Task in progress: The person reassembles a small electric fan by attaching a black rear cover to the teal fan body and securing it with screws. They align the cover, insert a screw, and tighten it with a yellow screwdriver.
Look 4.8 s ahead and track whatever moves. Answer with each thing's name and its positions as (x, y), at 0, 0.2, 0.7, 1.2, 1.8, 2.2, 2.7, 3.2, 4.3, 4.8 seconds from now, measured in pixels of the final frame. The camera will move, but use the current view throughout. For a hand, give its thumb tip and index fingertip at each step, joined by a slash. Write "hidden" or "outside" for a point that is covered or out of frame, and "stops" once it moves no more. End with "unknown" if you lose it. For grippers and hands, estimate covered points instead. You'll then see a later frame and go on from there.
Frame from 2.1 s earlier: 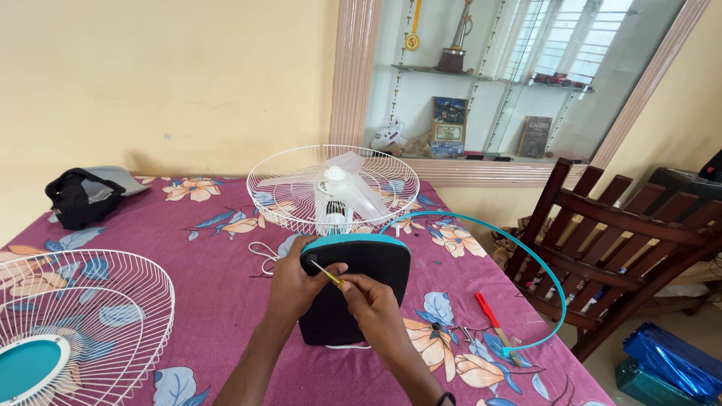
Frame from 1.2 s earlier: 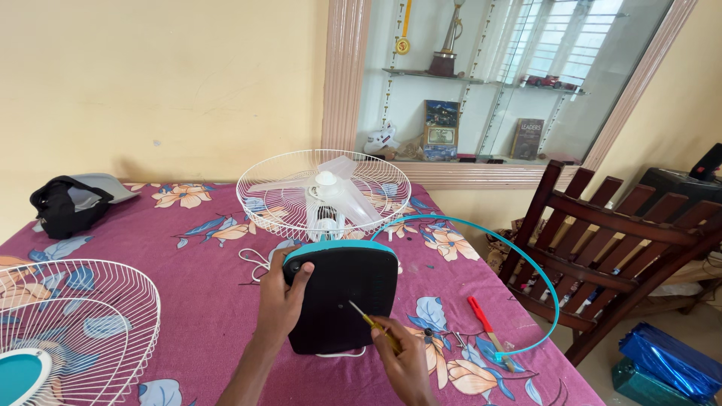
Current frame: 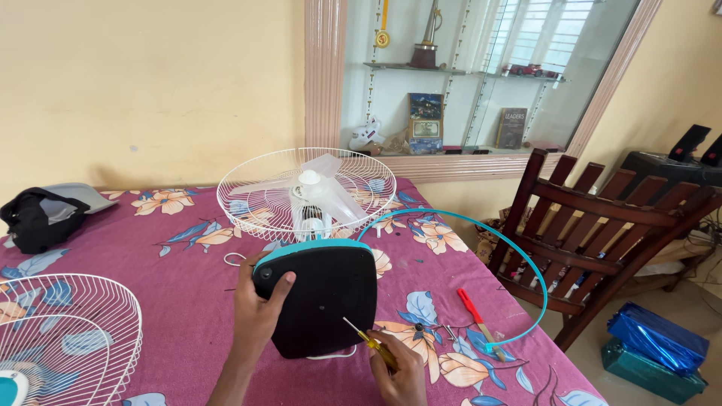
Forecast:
yellow screwdriver: (373, 344) (362, 351) (331, 362) (332, 372) (349, 364) stops
small black rubber foot: (419, 327) (419, 327) (419, 327) (419, 327) (419, 327) (419, 327) (419, 327) hidden (422, 328) (397, 314)
left hand: (291, 274)/(275, 257) (301, 286)/(281, 268) (300, 319)/(289, 304) (303, 319)/(282, 301) (293, 315)/(287, 323) (313, 323)/(308, 320) (365, 340)/(364, 332) (417, 328)/(427, 303) (423, 332)/(425, 321) (399, 323)/(395, 308)
right hand: (374, 353)/(374, 334) (367, 357)/(362, 342) (344, 374)/(335, 356) (339, 382)/(337, 369) (375, 362)/(370, 355) (406, 328)/(403, 320) (443, 319)/(441, 311) (448, 327)/(444, 316) (432, 329)/(431, 325) (419, 321)/(420, 319)

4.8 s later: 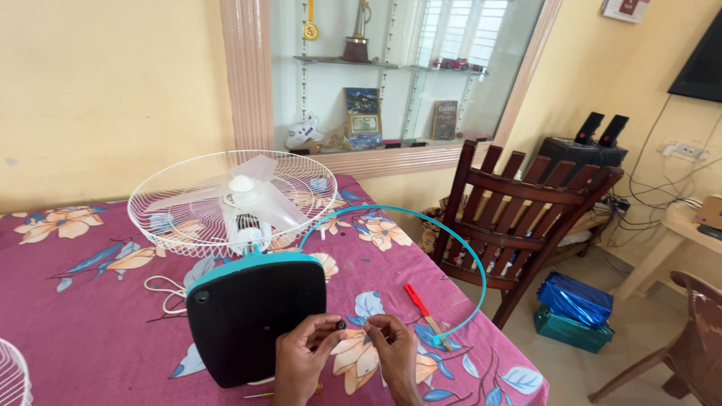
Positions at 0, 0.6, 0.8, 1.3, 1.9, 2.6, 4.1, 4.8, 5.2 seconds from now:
small black rubber foot: (341, 325) (311, 311) (308, 311) (304, 313) (305, 312) (306, 312) (312, 321) (310, 321) (302, 318)
small metal screw: (364, 332) (321, 318) (318, 321) (315, 319) (307, 317) hidden hidden hidden hidden
left hand: (344, 334)/(339, 318) (311, 320)/(307, 304) (307, 321)/(303, 304) (304, 322)/(298, 305) (305, 322)/(300, 305) (306, 323)/(301, 306) (305, 318)/(313, 310) (303, 317)/(308, 322) (294, 313)/(302, 318)
right hand: (366, 326)/(367, 324) (322, 325)/(325, 320) (318, 327)/(322, 324) (319, 320)/(319, 316) (308, 322)/(311, 318) (308, 321)/(311, 317) (320, 324)/(315, 312) (318, 322)/(312, 317) (319, 321)/(315, 307)

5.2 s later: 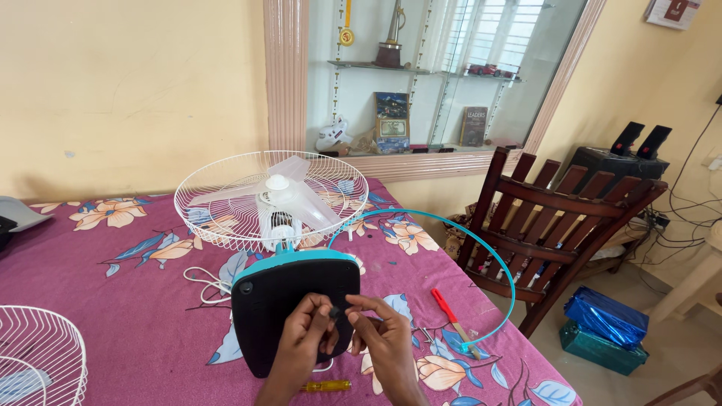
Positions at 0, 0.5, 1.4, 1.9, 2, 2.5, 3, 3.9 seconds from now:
small black rubber foot: (335, 312) (336, 314) (361, 280) (345, 272) stops
left hand: (328, 307)/(334, 312) (328, 309)/(335, 313) (339, 282)/(327, 255) (336, 280)/(325, 245) (337, 280)/(326, 245) (336, 278)/(326, 243) stops
right hand: (352, 316)/(348, 302) (341, 317)/(337, 309) (365, 286)/(363, 278) (351, 277)/(350, 269) (349, 277)/(349, 270) (346, 272)/(348, 270) (346, 270)/(352, 273) (345, 273)/(348, 277)

